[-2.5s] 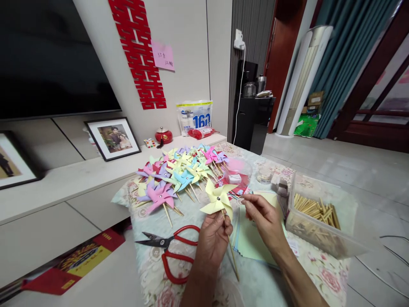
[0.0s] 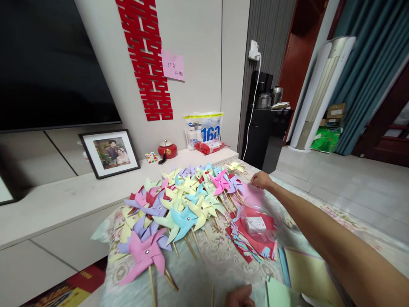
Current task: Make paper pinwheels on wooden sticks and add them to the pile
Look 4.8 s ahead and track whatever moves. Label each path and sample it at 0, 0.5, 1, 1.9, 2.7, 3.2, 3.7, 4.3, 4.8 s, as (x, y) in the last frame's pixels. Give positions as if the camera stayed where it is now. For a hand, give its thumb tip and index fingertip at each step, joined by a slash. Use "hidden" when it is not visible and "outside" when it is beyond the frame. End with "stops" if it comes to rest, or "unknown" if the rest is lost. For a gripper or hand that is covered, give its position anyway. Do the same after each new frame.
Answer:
thin wooden stick: (213, 297) (213, 297) (213, 297) (213, 297) (213, 297) (213, 297) (219, 278) (225, 257) (209, 266)
right hand: (248, 183)/(250, 182) (249, 178)/(251, 177) (271, 180)/(272, 180) outside (308, 265)/(304, 259) (321, 270)/(302, 258) outside outside outside

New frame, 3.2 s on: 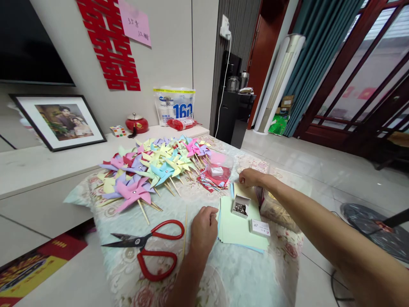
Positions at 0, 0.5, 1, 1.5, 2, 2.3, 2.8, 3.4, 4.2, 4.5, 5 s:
red-handled scissors: (144, 243) (144, 243) (144, 243) (135, 240) (175, 269) (204, 289) (237, 250) (235, 238) (235, 224) (237, 220) (241, 213)
thin wooden stick: (185, 232) (190, 217) (196, 200) (184, 205) (205, 231) (208, 236) (204, 218) (209, 237) (203, 218) (203, 217) (220, 237)
left hand: (211, 216)/(218, 213) (185, 215)/(188, 214) (189, 206)/(191, 199) (171, 221)/(172, 205) (200, 224)/(203, 218) (202, 227)/(208, 219) (200, 228)/(204, 223) (201, 217)/(201, 211) (190, 209)/(186, 198) (186, 211)/(181, 199) (210, 251)/(221, 249)
right hand: (248, 186)/(241, 184) (223, 205)/(217, 208) (192, 271)/(185, 276) (160, 267)/(156, 269) unknown

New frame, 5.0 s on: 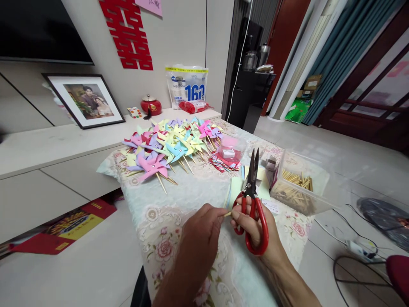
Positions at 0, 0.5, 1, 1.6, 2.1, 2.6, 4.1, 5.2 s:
red-handled scissors: (251, 192) (247, 192) (248, 192) (247, 193) (248, 229) (238, 230) (232, 216) (240, 221)
thin wooden stick: (228, 214) (228, 216) (228, 214) (228, 215) (213, 207) (216, 211) (208, 237) (210, 224)
left hand: (221, 216)/(231, 217) (229, 218)/(229, 222) (229, 218)/(227, 224) (231, 220)/(227, 226) (218, 209)/(213, 216) (219, 214)/(214, 222) (216, 212)/(211, 210) (215, 222)/(215, 229)
right hand: (232, 211)/(237, 205) (230, 211)/(235, 205) (230, 211)/(235, 204) (229, 210)/(236, 205) (250, 247)/(263, 253) (244, 253)/(257, 250) (229, 240)/(231, 237) (241, 237)/(243, 244)

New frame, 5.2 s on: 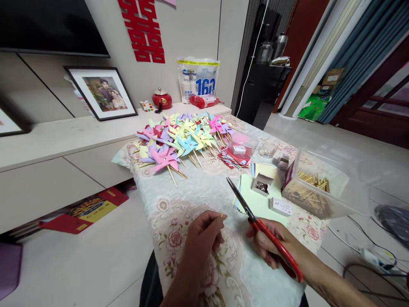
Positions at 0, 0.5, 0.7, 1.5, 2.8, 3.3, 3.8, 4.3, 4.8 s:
red-handled scissors: (252, 218) (260, 233) (261, 233) (252, 232) (248, 222) (245, 254) (241, 261) stops
thin wooden stick: (220, 219) (218, 223) (218, 223) (225, 214) (211, 229) (204, 233) hidden hidden hidden
left hand: (225, 218)/(225, 224) (225, 212)/(221, 215) (225, 212)/(222, 215) (228, 221)/(226, 226) (220, 212)/(216, 211) (212, 211)/(206, 203) (188, 204)/(191, 195) (200, 199)/(203, 196) (201, 198)/(208, 198)
right hand: (253, 235)/(253, 242) (264, 259)/(277, 258) (266, 261)/(281, 258) (257, 259)/(268, 250) (248, 239)/(263, 239) (266, 270)/(259, 260) (256, 242)/(252, 250) (228, 203)/(228, 200) (226, 207)/(227, 207)

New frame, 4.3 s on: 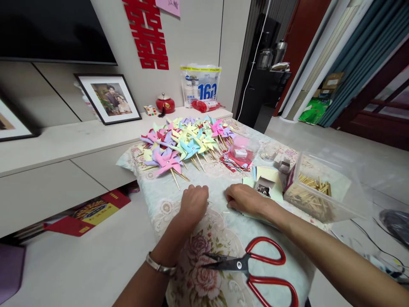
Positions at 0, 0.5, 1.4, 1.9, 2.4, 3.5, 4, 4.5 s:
left hand: (203, 201)/(206, 199) (204, 200)/(210, 201) (211, 200)/(215, 202) (211, 201)/(215, 194) (195, 197)/(200, 191) (193, 211)/(192, 205) unknown
right hand: (230, 206)/(230, 203) (228, 210)/(229, 210) (222, 200)/(223, 200) (216, 205)/(221, 203) (217, 208)/(217, 204) (267, 162)/(269, 163) (273, 146)/(275, 143) (273, 139)/(272, 141)

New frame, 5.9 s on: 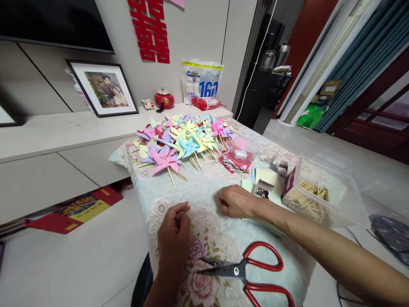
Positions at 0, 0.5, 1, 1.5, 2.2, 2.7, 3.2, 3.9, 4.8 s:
red-handled scissors: (241, 271) (241, 271) (241, 271) (241, 271) (241, 271) (237, 272) (253, 246) stops
thin wooden stick: (189, 211) (190, 211) (190, 212) (189, 215) (189, 220) (195, 211) (201, 203) stops
right hand: (224, 207)/(223, 208) (215, 209)/(214, 208) (261, 161)/(260, 161) (274, 147)/(275, 146) (252, 242)/(255, 252) (254, 265)/(252, 270) (284, 191)/(278, 194) (268, 170)/(262, 169) (266, 172)/(262, 169)

